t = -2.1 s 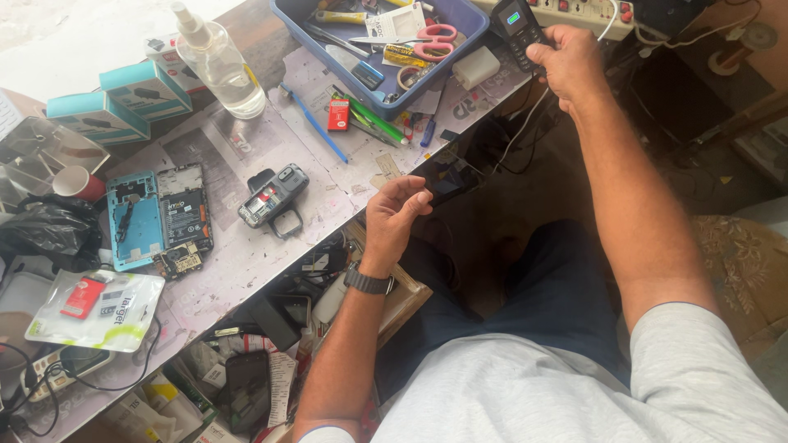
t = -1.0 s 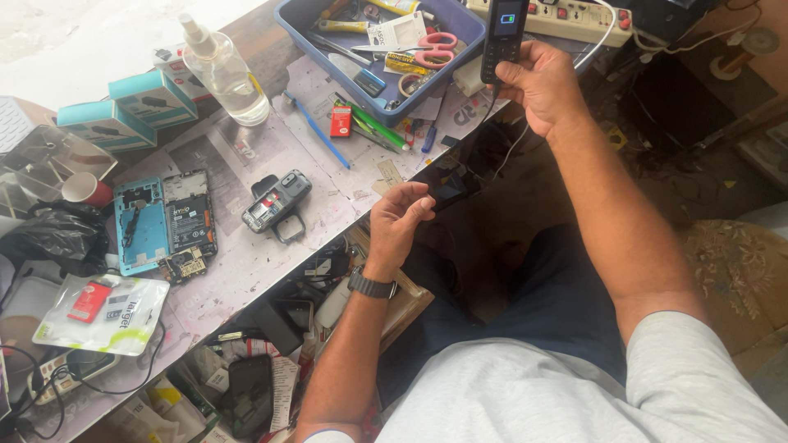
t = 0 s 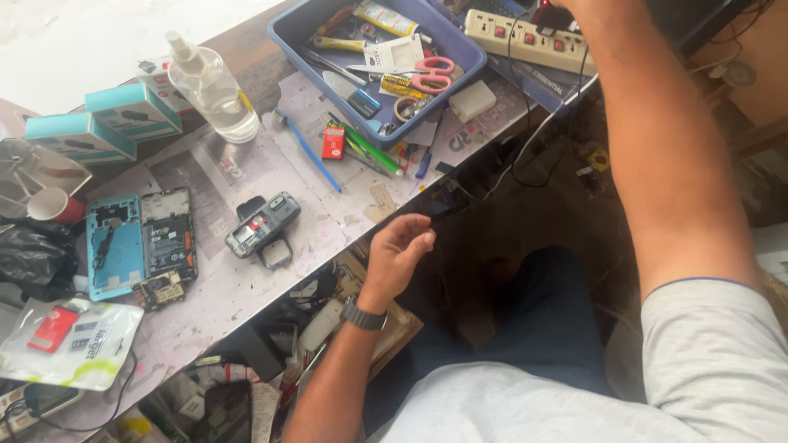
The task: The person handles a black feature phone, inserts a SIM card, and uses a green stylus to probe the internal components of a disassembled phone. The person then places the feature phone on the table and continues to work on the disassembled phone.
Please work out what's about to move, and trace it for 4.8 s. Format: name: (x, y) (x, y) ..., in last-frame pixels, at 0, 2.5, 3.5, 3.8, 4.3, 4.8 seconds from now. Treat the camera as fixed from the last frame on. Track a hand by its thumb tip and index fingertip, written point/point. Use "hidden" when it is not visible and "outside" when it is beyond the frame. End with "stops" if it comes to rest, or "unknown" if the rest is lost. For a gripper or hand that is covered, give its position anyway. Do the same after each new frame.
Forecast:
wooden drawer: (265, 388) (265, 388) (210, 405) (220, 396) hidden hidden
left hand: (431, 237)/(429, 222) (452, 240)/(447, 221) outside (196, 349)/(124, 338) (223, 326)/(147, 313) (228, 297)/(169, 284)
right hand: (553, 19)/(558, 1) (445, 130)/(441, 100) (358, 317)/(347, 297) (328, 313)/(331, 284) (334, 276)/(341, 262) (331, 260)/(335, 245)

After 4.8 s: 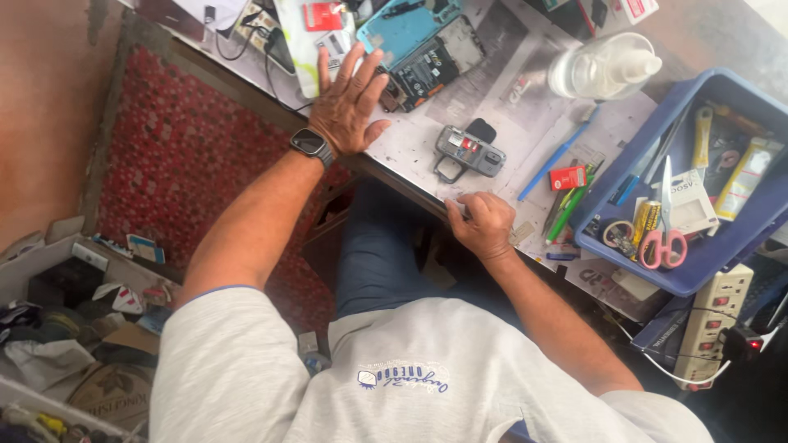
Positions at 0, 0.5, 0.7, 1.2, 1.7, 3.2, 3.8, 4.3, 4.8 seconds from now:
grey feature phone with open back: (472, 150) (472, 150) (472, 150) (472, 150) (472, 150) (439, 158) (453, 158) (442, 172) (427, 180)
left hand: (392, 119)/(385, 73) (386, 123)/(383, 82) (377, 131)/(374, 88) (405, 202)/(402, 200) (435, 171)/(431, 168) (397, 165)/(392, 161) (315, 375)/(330, 376) (325, 339)/(346, 341) (447, 162)/(471, 150)
right hand: (448, 200)/(461, 203) (442, 204)/(453, 207) (439, 207)/(447, 211) (431, 212)/(443, 214) (421, 212)/(438, 212) (468, 159)/(482, 150) (478, 167)/(496, 152) (479, 178)/(490, 171) (471, 172)/(480, 161)

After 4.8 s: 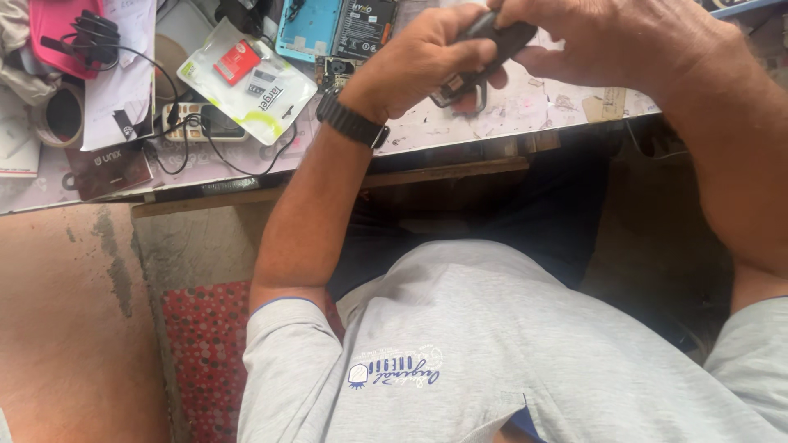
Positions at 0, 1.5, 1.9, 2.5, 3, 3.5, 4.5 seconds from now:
grey feature phone with open back: (483, 59) outside outside outside outside outside outside
black phone back cover: (470, 94) outside (465, 11) outside outside outside outside
left hand: (486, 46)/(500, 28) outside outside outside outside outside outside
right hand: (523, 49)/(522, 23) outside (483, 35)/(504, 7) (470, 44)/outside (462, 41)/outside (489, 23)/outside (478, 33)/(496, 2)

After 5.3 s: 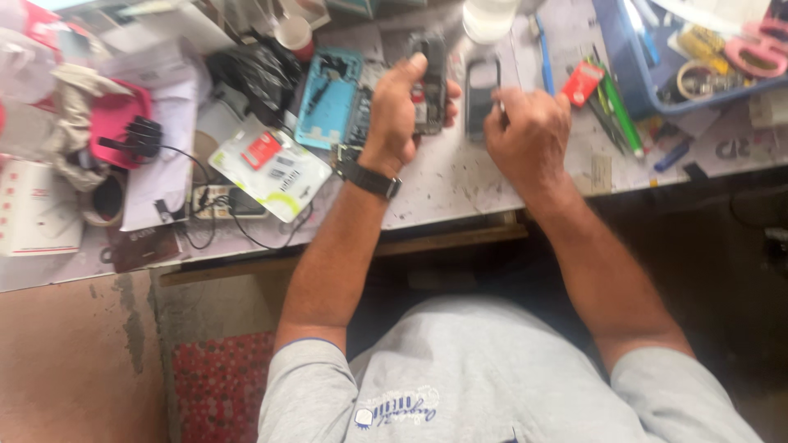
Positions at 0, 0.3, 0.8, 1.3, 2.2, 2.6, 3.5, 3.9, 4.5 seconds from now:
grey feature phone with open back: (427, 86) (432, 85) (421, 105) (420, 112) (437, 104) (444, 106) (441, 106) (440, 125) (437, 139)
black phone back cover: (481, 97) (484, 111) (484, 111) (484, 111) (484, 111) (484, 111) (484, 111) (489, 129) (470, 136)
yellow-green precision screwdriver: (604, 100) (604, 100) (604, 100) (604, 100) hidden hidden hidden (496, 163) (487, 172)
left hand: (417, 58)/(440, 65) (427, 60)/(451, 60) (431, 91)/(429, 77) (423, 106)/(419, 80) (442, 113)/(424, 98) (456, 125)/(443, 98) (441, 134)/(428, 108) (436, 148)/(420, 115) (451, 175)/(425, 144)
right hand: (498, 108)/(497, 95) (486, 112)/(489, 108) (492, 136)/(492, 130) (711, 138)/(720, 133) (588, 82)/(593, 86) (585, 79)/(588, 67) unknown

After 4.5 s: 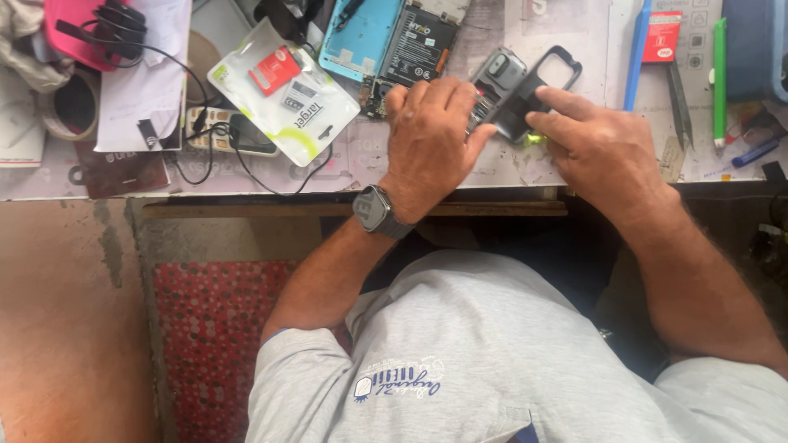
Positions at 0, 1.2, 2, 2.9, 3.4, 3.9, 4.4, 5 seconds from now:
yellow-green precision screwdriver: (542, 138) outside outside outside (526, 4) outside stops
left hand: (495, 134)/(474, 92) (482, 138)/(477, 86) stops
right hand: (547, 133)/(532, 120) (582, 35)/outside (547, 38)/outside (521, 49)/(535, 22) (523, 46)/(532, 29) (535, 29)/(536, 13) (537, 33)/(538, 18) (534, 39)/(541, 20)

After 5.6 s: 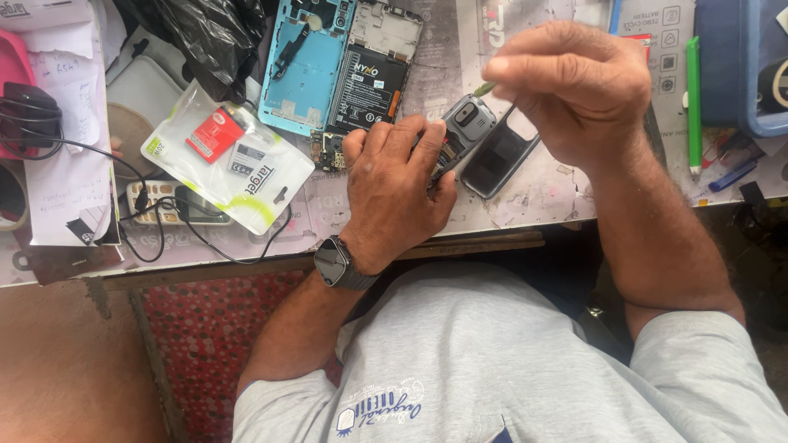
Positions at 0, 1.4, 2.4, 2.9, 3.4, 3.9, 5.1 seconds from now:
yellow-green precision screwdriver: (490, 86) (490, 84) (495, 80) (504, 70) (566, 140) (585, 141) (541, 116)
left hand: (449, 176)/(442, 123) (449, 176)/(443, 124) (449, 176)/(441, 123) (453, 175)/(439, 122) (490, 170)/(473, 145) (495, 167)/(495, 146) (445, 171)/(432, 132)
right hand: (497, 86)/(495, 70) (491, 94)/(492, 75) (491, 91)/(492, 69) (508, 58)/(512, 39) (567, 136)/(601, 104) (588, 133)/(624, 106) (532, 118)/(570, 99)

